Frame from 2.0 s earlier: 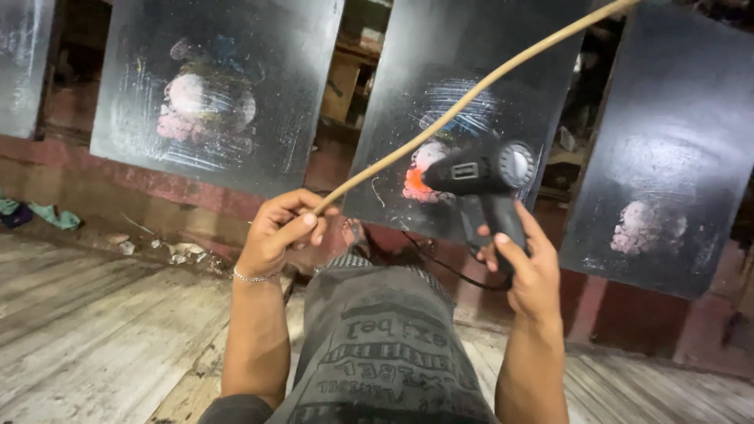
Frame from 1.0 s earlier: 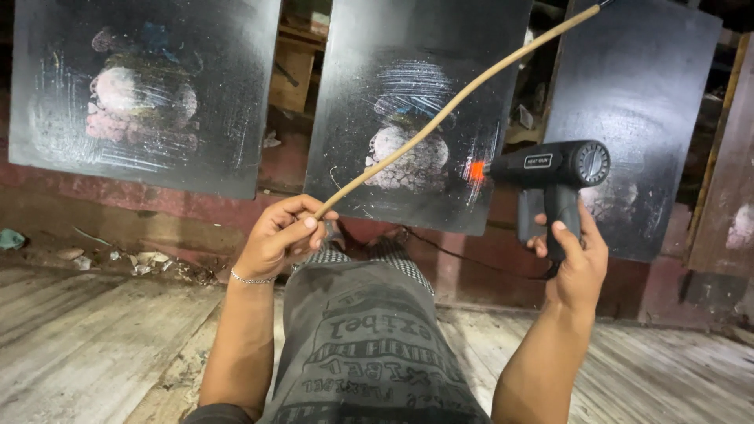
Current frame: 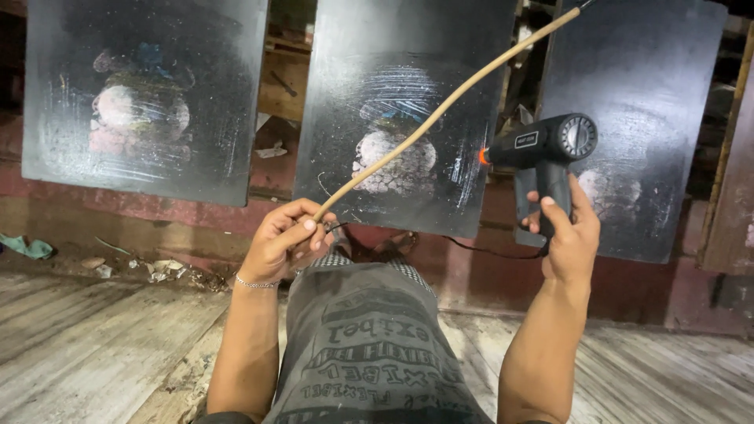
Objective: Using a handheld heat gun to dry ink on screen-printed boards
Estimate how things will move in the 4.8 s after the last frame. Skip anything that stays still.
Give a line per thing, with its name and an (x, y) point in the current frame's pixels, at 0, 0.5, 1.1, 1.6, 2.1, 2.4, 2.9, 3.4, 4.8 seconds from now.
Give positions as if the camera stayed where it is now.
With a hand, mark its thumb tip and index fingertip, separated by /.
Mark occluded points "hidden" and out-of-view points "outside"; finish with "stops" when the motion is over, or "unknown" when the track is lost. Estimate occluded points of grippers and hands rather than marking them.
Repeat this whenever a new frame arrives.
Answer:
black heat gun: (544, 148) (528, 187) (514, 186) (511, 146) (457, 79) (408, 54) (411, 50) (475, 63) (457, 43)
beige power cable: (442, 110) (439, 109) (433, 106) (425, 104) (417, 142) (416, 136) (440, 132) (466, 125) (420, 133)
left hand: (315, 223)/(332, 216) (322, 216)/(338, 210) (312, 209)/(329, 204) (302, 215)/(320, 213) (286, 249)/(307, 243) (287, 257)/(310, 250) (306, 255)/(329, 247) (329, 253)/(351, 243) (273, 269)/(296, 259)
right hand: (547, 199)/(566, 168) (533, 240)/(553, 206) (519, 241)/(541, 205) (516, 199)/(535, 166) (466, 132)/(484, 102) (419, 103)/(438, 69) (430, 94)/(443, 60) (493, 110)/(507, 80) (473, 91)/(493, 66)

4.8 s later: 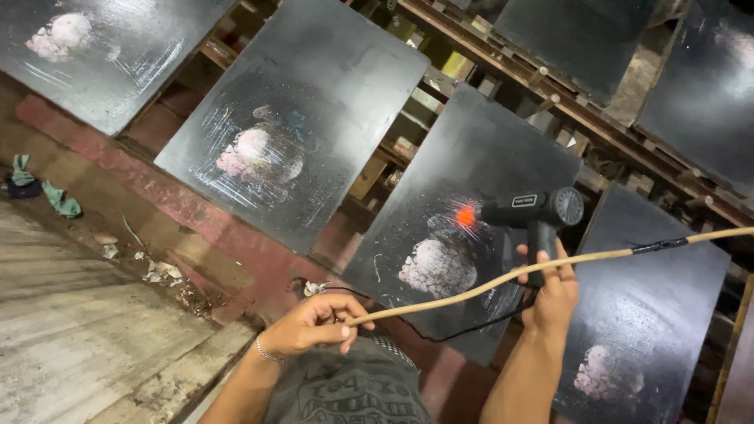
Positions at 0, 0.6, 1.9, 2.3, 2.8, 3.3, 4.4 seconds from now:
black heat gun: (536, 213) (366, 214) (135, 127) (196, 172) (163, 151) (172, 161) (168, 131)
beige power cable: (512, 274) (322, 317) outside (49, 111) (70, 134) (87, 147) (89, 155)
left hand: (355, 331)/(372, 329) (155, 311)/(188, 311) outside outside outside outside/(2, 187) outside
right hand: (541, 252)/(557, 238) (364, 261)/(384, 238) (106, 173)/(160, 154) (154, 212)/(207, 208) (118, 190)/(181, 186) (131, 199)/(190, 193) (131, 169)/(190, 163)

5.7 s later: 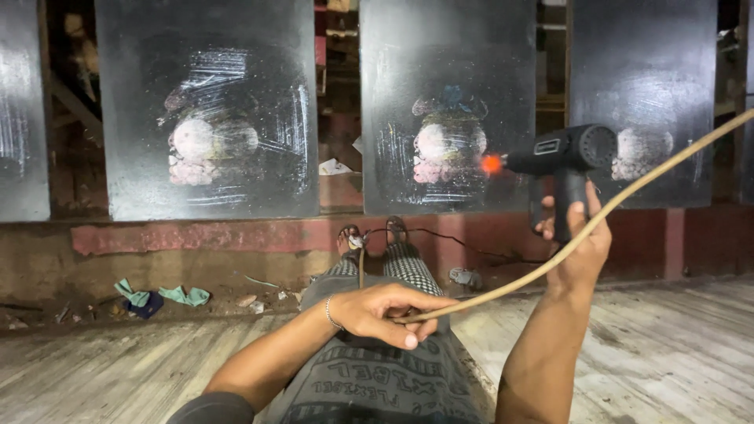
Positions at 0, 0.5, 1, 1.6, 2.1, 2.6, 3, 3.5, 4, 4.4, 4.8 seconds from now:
black heat gun: (562, 157) (475, 132) (485, 132) (483, 116) (471, 103) (542, 85) (454, 109) (527, 109) (476, 133) (454, 138) (178, 166)
beige power cable: (583, 234) (581, 225) (592, 204) (601, 205) (585, 189) (580, 180) (591, 179) (594, 180) (583, 174) (490, 218) (258, 290)
left hand: (414, 344)/(462, 306) (428, 349)/(469, 304) (440, 340)/(474, 294) (448, 333)/(481, 288) (439, 323)/(468, 277) (436, 307)/(462, 270) (442, 305)/(466, 268) (449, 298)/(472, 269) (421, 295)/(437, 292) (307, 335)/(324, 324) (129, 389)/(149, 374)
right hand: (576, 201)/(589, 181) (502, 174)/(506, 145) (515, 169)/(516, 143) (519, 153)/(517, 128) (516, 130)/(508, 107) (564, 116)/(572, 99) (502, 142)/(490, 116) (560, 150)/(558, 126) (524, 173)/(510, 143) (491, 188)/(484, 160) (210, 219)/(230, 176)

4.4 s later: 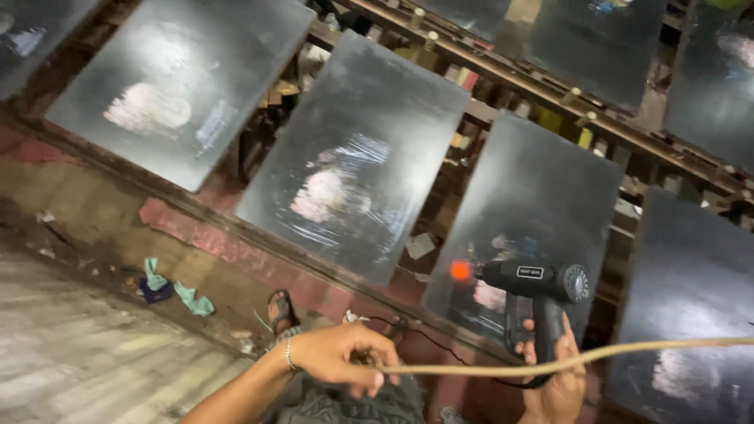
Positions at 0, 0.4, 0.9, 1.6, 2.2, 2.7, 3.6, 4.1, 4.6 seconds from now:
black heat gun: (540, 284) (340, 209) (291, 201) (345, 227) (259, 189) (369, 227) (280, 142) (367, 173) (397, 174)
beige power cable: (583, 359) (376, 326) (328, 231) (310, 127) (273, 85) (306, 82) (294, 105) (301, 103) (316, 115)
left hand: (384, 386)/(397, 384) (215, 357)/(230, 353) (180, 292)/(207, 296) (144, 186)/(176, 187) (116, 142)/(144, 144) (133, 130)/(157, 134) (117, 153)/(143, 154) (122, 155)/(148, 156) (130, 163)/(157, 167)
right hand: (562, 338)/(557, 312) (352, 256)/(368, 232) (305, 241)/(324, 217) (344, 271)/(368, 250) (264, 230)/(285, 207) (365, 269)/(391, 255) (291, 178)/(309, 163) (369, 212)/(388, 200) (398, 210)/(417, 201)

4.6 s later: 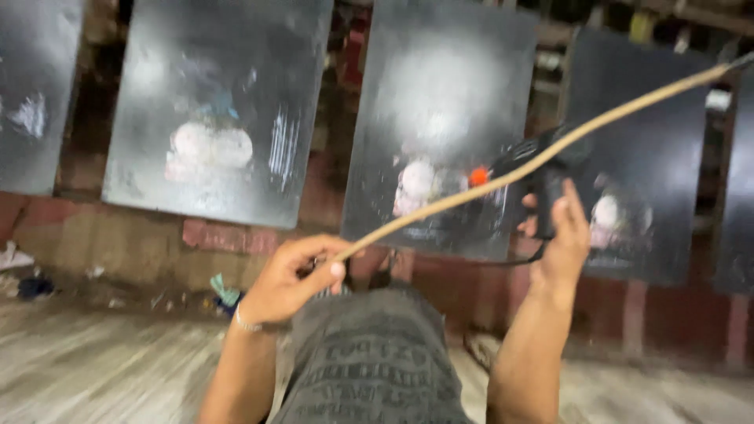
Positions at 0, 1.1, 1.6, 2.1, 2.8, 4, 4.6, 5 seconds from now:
black heat gun: (541, 159) (474, 99) (518, 108) (559, 114) (562, 153) (558, 226) (533, 205) (451, 231)
beige power cable: (542, 159) (535, 155) (555, 137) (557, 141) (560, 142) (506, 153) (481, 193) (429, 177)
left hand: (343, 265)/(360, 255) (354, 259)/(370, 242) (366, 256)/(383, 238) (371, 255)/(382, 241) (377, 247)/(393, 231) (344, 229)/(363, 221) (310, 280)/(315, 270) (255, 273)/(247, 282)
right hand: (562, 201)/(569, 181) (505, 129)/(507, 110) (545, 137)/(547, 121) (581, 142)/(585, 129) (584, 188)/(588, 171) (572, 270)/(582, 255) (551, 250)/(562, 230) (482, 280)/(484, 249)

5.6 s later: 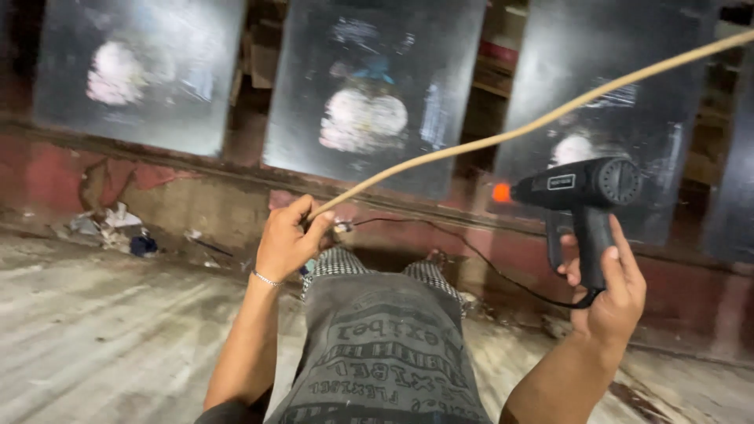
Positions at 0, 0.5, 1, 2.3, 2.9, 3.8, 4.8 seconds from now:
black heat gun: (580, 192) (332, 124) (399, 121) (447, 69) (458, 131) (477, 19) outside
beige power cable: (536, 124) (346, 66) outside (421, 33) (419, 31) (426, 7) (357, 35)
left hand: (329, 215)/(308, 229) (170, 159)/(162, 158) (135, 102)/(134, 104) (204, 125)/(226, 123) (231, 122)/(245, 112) (212, 118)/(232, 116) (190, 129)/(200, 116)
right hand: (611, 248)/(611, 219) (361, 174)/(373, 145) (411, 172)/(434, 148) (458, 113)/(477, 97) (470, 182)/(488, 162) (494, 53)/(513, 45) outside

